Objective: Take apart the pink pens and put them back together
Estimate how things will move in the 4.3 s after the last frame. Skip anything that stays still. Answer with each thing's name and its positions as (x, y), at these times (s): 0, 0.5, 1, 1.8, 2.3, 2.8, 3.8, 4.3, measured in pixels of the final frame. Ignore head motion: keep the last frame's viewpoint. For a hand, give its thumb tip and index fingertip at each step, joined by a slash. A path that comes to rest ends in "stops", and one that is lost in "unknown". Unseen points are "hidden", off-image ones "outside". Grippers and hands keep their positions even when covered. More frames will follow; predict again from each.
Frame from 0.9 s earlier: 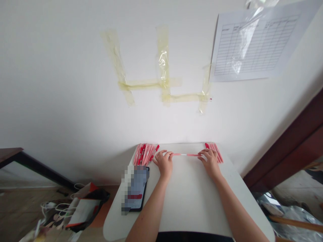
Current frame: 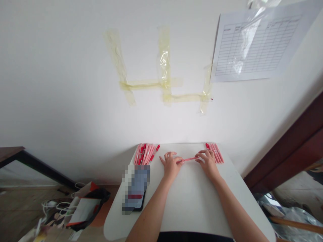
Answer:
left hand: (183, 163)/(183, 162) (182, 162)/(182, 161) (183, 163)/(183, 162) (178, 160)/(179, 160) (175, 159)/(177, 159) (177, 160)/(178, 159) (182, 163)/(182, 161) (179, 161)/(179, 160)

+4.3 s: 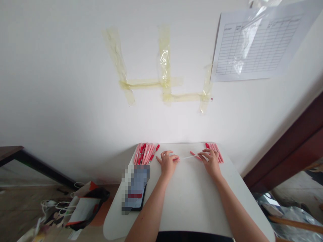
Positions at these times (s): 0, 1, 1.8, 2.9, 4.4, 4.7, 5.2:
pink pen front tube: (176, 159) (176, 159) hidden hidden (182, 163) (182, 160) (181, 159)
thin white pen refill: (188, 157) (184, 165) stops
left hand: (178, 161)/(179, 160) (179, 161)/(178, 159) (182, 165)/(182, 162) (179, 168)/(178, 162) (181, 164)/(181, 162) (178, 163)/(178, 161) (179, 159)/(179, 159)
right hand: (200, 155)/(199, 155) (192, 160)/(192, 159) (187, 162)/(186, 161) (187, 164)/(185, 160) (188, 162)/(186, 160) (190, 160)/(189, 159) (189, 162)/(188, 162)

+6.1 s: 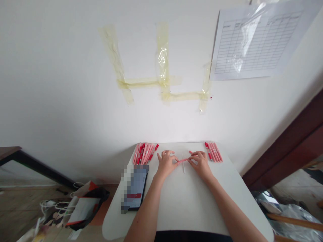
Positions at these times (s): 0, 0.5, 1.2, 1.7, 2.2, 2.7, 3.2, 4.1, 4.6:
pink pen front tube: (182, 161) (176, 157) (175, 158) (175, 158) (176, 158) (176, 158) (176, 159) hidden hidden

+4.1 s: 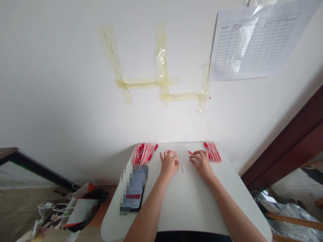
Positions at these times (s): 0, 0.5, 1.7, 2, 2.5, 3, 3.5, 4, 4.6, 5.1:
pink pen barrel: (192, 153) (192, 153) (193, 155) (191, 156) (189, 159) (189, 161) (190, 160) (195, 154) (196, 154) (194, 151)
left hand: (177, 163)/(178, 163) (178, 163)/(178, 163) (179, 163)/(179, 162) (179, 162)/(179, 158) (184, 164)/(184, 162) (186, 166)/(185, 165) stops
right hand: (190, 159)/(190, 158) (192, 158)/(190, 158) (197, 157)/(198, 157) (197, 156)/(195, 154) (194, 157)/(192, 155) (194, 157)/(192, 154) (195, 156)/(193, 155) (200, 155)/(200, 155) (197, 156)/(197, 156) (189, 162)/(186, 162)

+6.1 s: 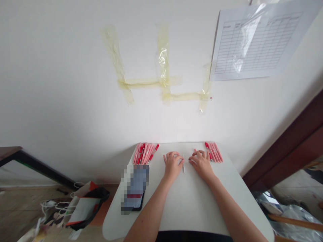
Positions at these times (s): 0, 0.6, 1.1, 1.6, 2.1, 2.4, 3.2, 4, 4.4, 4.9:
small pink pen cap: hidden hidden (173, 186) (180, 194) (187, 196) (188, 188) (185, 160) (191, 161) stops
left hand: (183, 161)/(184, 160) (181, 159)/(182, 158) (181, 158)/(182, 157) (187, 183)/(188, 176) (188, 195)/(187, 191) (188, 187)/(187, 186) (183, 161)/(184, 161) (175, 162)/(175, 158) (177, 162)/(176, 159) (178, 162)/(178, 158)

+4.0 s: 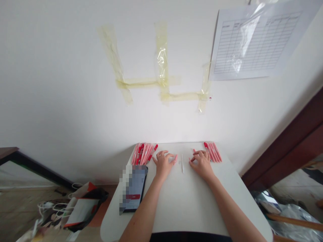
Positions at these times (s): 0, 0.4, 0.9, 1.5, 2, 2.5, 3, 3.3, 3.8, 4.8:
left hand: (174, 162)/(174, 158) (177, 163)/(175, 159) (177, 163)/(177, 158) (178, 163)/(179, 160) (180, 164)/(180, 162) (181, 164)/(181, 162) (177, 163)/(179, 162) (177, 162)/(179, 163) (176, 164)/(178, 165) (179, 162)/(180, 162)
right hand: (191, 160)/(193, 162) (190, 161)/(192, 161) (190, 160)/(192, 159) (200, 154)/(199, 153) (197, 154)/(195, 152) (189, 162)/(185, 162) (187, 165)/(182, 165) (186, 164)/(181, 166) (185, 163)/(181, 166) (193, 158)/(188, 158)

